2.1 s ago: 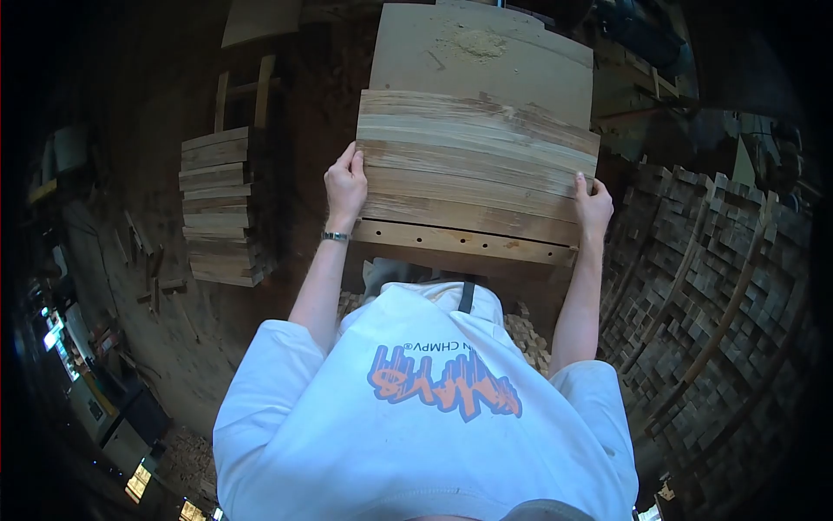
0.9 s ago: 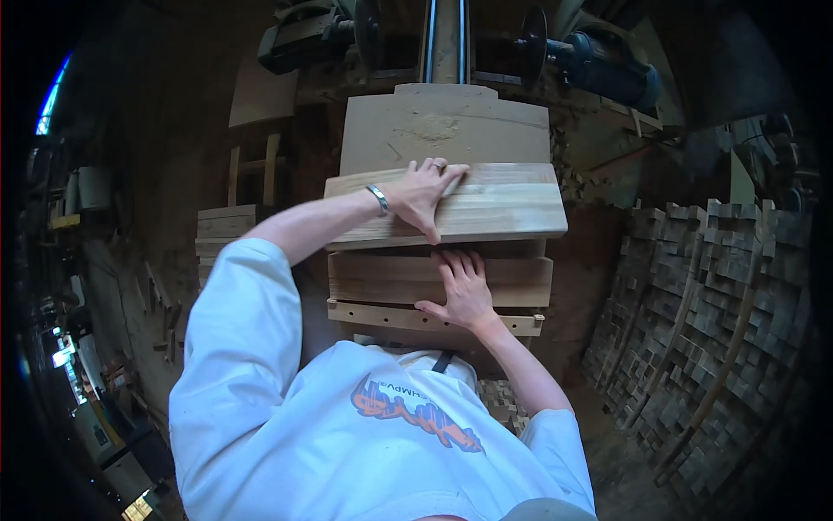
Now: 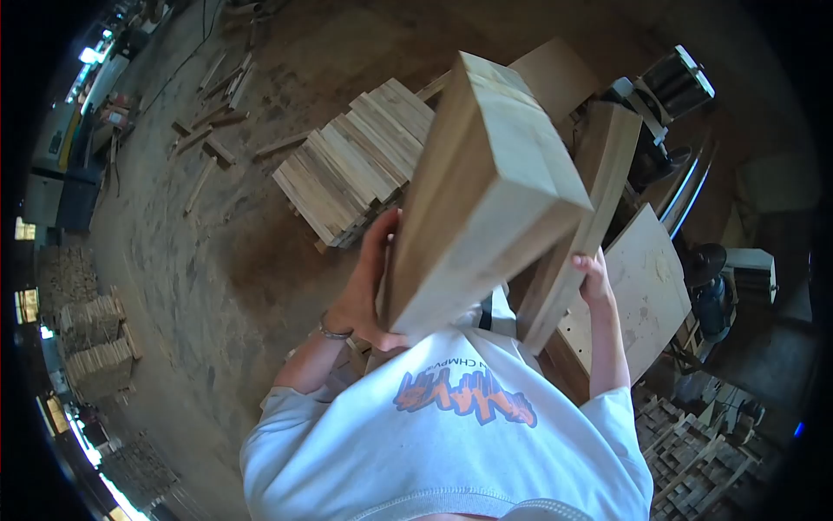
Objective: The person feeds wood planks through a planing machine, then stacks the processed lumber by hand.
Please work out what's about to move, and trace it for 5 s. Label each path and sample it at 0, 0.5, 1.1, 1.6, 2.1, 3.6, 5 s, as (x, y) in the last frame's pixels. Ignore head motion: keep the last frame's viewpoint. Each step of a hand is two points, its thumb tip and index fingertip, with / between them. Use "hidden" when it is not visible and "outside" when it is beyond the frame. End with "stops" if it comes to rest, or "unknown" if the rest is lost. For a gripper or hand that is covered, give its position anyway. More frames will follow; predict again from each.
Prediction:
thick bundle of planks: (475, 195) (353, 140) (346, 169) (377, 132) (431, 93) hidden hidden
pair of wooden planks: (583, 221) (474, 96) (437, 119) (414, 99) (414, 99) hidden hidden
left hand: (408, 344)/(397, 214) (344, 170)/(339, 158) (360, 151)/(351, 192) (388, 125)/(383, 156) (439, 91)/(425, 88) (431, 300)/(435, 303) (459, 505)/(459, 513)
right hand: (576, 260)/(572, 227) (475, 93)/(471, 94) (438, 119)/(440, 120) (425, 90)/(430, 97) (437, 88)/(428, 103) (381, 147)/(389, 146) (435, 494)/(440, 483)

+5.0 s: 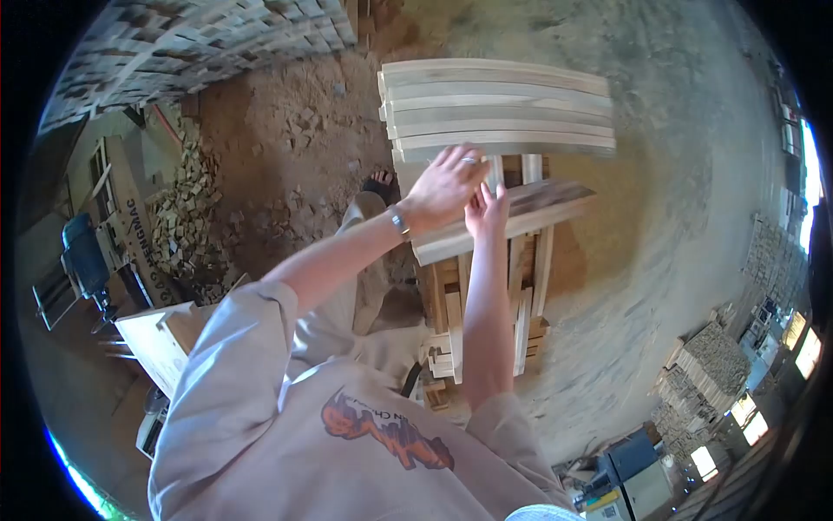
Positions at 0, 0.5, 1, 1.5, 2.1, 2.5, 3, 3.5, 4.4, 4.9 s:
grey-brown wooden plank: hidden (493, 162) (452, 155) (309, 288) (219, 392) (194, 426) (196, 388) (201, 385) (209, 384) (209, 384)
reddish knotted wooden plank: hidden hidden (456, 167) (309, 284) (215, 375) (188, 405) (193, 373) (194, 373) (194, 379) (204, 378)
dark grey wooden plank: hidden (492, 154) (458, 177) (342, 434) (209, 483) (177, 420) (180, 386) (180, 394) stops
pale wooden plank: hidden hidden (463, 189) (297, 305) (199, 385) (171, 409) (175, 380) stops
tan wooden plank: hidden hidden (465, 196) (324, 431) (199, 467) (164, 408) (167, 382) stops
left hand: (468, 191)/(484, 165) (477, 189)/(500, 163) (440, 232)/(462, 191) (320, 472)/(281, 484) (216, 504)/(187, 506) (178, 444)/(151, 433) (170, 379)/(164, 376) (245, 431)/(246, 423) (232, 426)/(238, 418) (241, 429)/(243, 417)

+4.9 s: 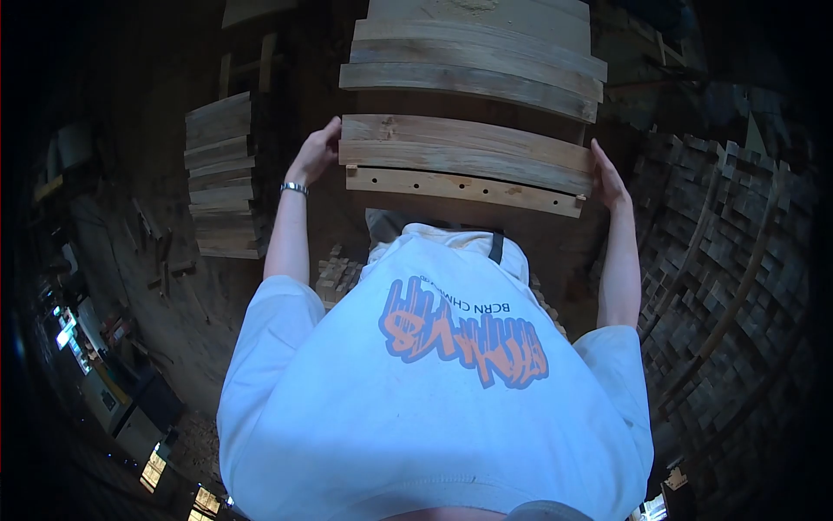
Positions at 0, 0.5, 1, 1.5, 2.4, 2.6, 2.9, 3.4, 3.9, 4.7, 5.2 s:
dark grey wooden plank: (471, 79) (467, 96) (467, 108) (470, 100) (472, 109) stops
pale wooden plank: (476, 56) (476, 56) (476, 56) (476, 56) (476, 56) (476, 56) (477, 59) (473, 73) (471, 84) stops
left hand: (339, 118)/(353, 120) (346, 91)/(351, 93) (347, 109)/(356, 110) (351, 92)/(354, 84) (346, 93)/(358, 91) (341, 83)/(355, 89) (357, 52)/(356, 54) (352, 72)/(354, 69) (348, 89)/(352, 91) (344, 89)/(349, 88) (352, 34)/(357, 40)
right hand: (595, 142)/(579, 151) (590, 124)/(593, 121) (587, 136)/(581, 134) (598, 130)/(597, 116) (586, 143)/(581, 146) (592, 130)/(582, 138) (591, 86)/(590, 88) (593, 108)/(596, 98) (590, 110)/(586, 111) (590, 107)/(584, 113) (593, 67)/(591, 76)

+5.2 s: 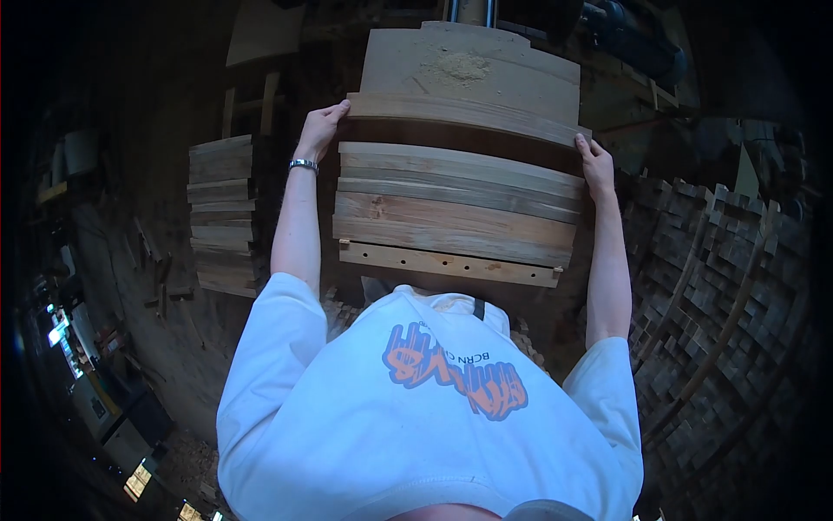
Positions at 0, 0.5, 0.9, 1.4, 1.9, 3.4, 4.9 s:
sliding wooden saw table: (471, 81) (471, 81) (471, 81) (471, 81) (471, 81) outside outside
grey-brown wooden plank: (453, 234) (453, 234) (453, 234) (453, 234) (453, 234) (467, 64) outside
reddish knotted wooden plank: (456, 212) (456, 212) (456, 212) (456, 212) (456, 212) (468, 44) outside
dark grey wooden plank: (458, 189) (458, 189) (458, 189) (458, 189) (459, 190) (470, 23) outside
pale wooden plank: (461, 164) (461, 164) (461, 164) (461, 164) (461, 164) (475, 10) outside
tan wooden plank: (467, 111) (467, 133) (464, 137) (465, 138) (468, 134) outside outside
left hand: (346, 104)/(352, 108) (343, 114)/(349, 107) (345, 135)/(346, 132) (343, 145)/(348, 140) (340, 187)/(342, 178) outside outside
right hand: (579, 136)/(578, 142) (584, 155)/(585, 141) (584, 154)/(580, 153) (580, 166)/(572, 164) (574, 214)/(567, 208) (462, 66)/(480, 48) outside

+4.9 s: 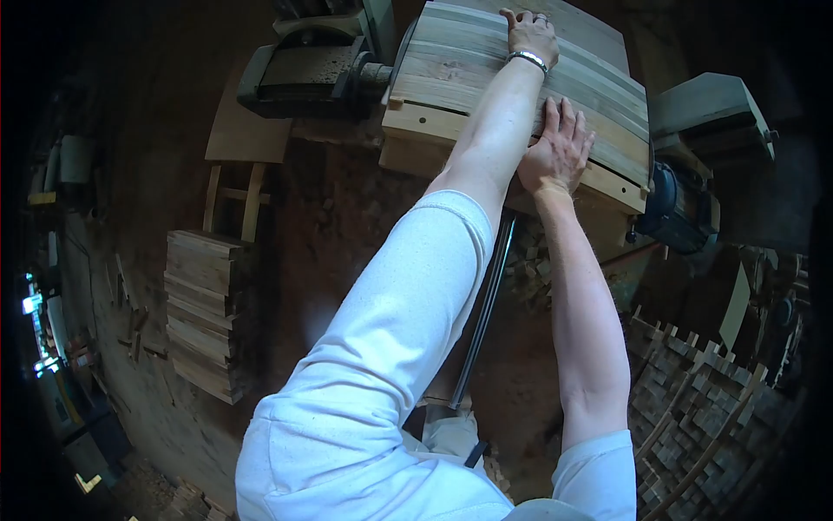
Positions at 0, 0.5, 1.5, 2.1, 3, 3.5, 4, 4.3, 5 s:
sliding wooden saw table: (553, 29) (540, 72) (467, 345) stops
grey-brown wooden plank: (518, 124) (512, 216) (430, 470) (430, 470) (430, 467) (334, 486) (105, 267) hidden hidden
reddish knotted wooden plank: (519, 99) (518, 188) (434, 460) (434, 460) (430, 458) (318, 456) (95, 254) hidden hidden
dark grey wooden plank: (521, 77) (521, 155) (446, 418) (448, 417) (430, 436) (172, 462) (88, 347) (113, 252) (236, 214)
pale wooden plank: (525, 55) (530, 130) (452, 405) (454, 396) (426, 430) hidden hidden hidden (196, 240)
tan wooden plank: (531, 35) (530, 101) (467, 364) (464, 353) (435, 393) hidden hidden hidden hidden
left hand: (544, 36)/(542, 22) (538, 106)/(531, 86) (338, 420)/(332, 401) (341, 383)/(338, 371) (435, 468)/(458, 388) (179, 500)/(169, 433) (92, 393)/(97, 343) (105, 285)/(120, 266) (200, 230)/(200, 232)
right hand: (516, 126)/(554, 100) (487, 220)/(540, 186) (540, 435)/(566, 426) (582, 391)/(574, 390) (432, 476)/(446, 447) (312, 475)/(316, 428) (130, 315)/(139, 300) (150, 237)/(159, 243) (227, 208)/(229, 222)

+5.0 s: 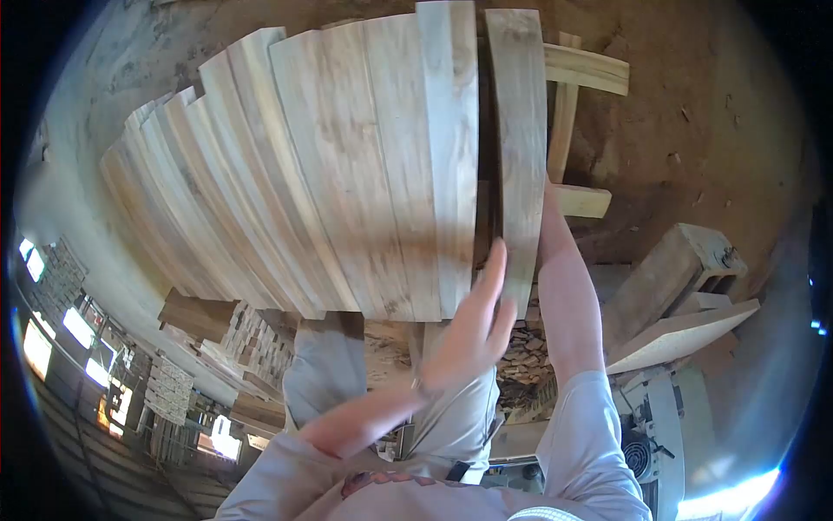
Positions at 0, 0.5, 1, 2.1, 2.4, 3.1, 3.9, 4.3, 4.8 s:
bundle of brown rough planks: hidden hidden hidden (277, 422) (277, 422) (273, 432) (311, 507) outside (416, 505)
left hand: (510, 302)/(499, 248) (363, 439)/(371, 417) (220, 466)/(219, 453) (277, 473)/(279, 471) (282, 451)/(281, 451) (277, 450)/(275, 451) outside outside outside
right hand: (532, 122)/(493, 117) (542, 169)/(519, 159) (220, 384)/(231, 369) (215, 440)/(219, 431) (256, 438)/(261, 428) (266, 428)/(274, 419) (300, 510)/(314, 504) outside (402, 519)/(406, 497)

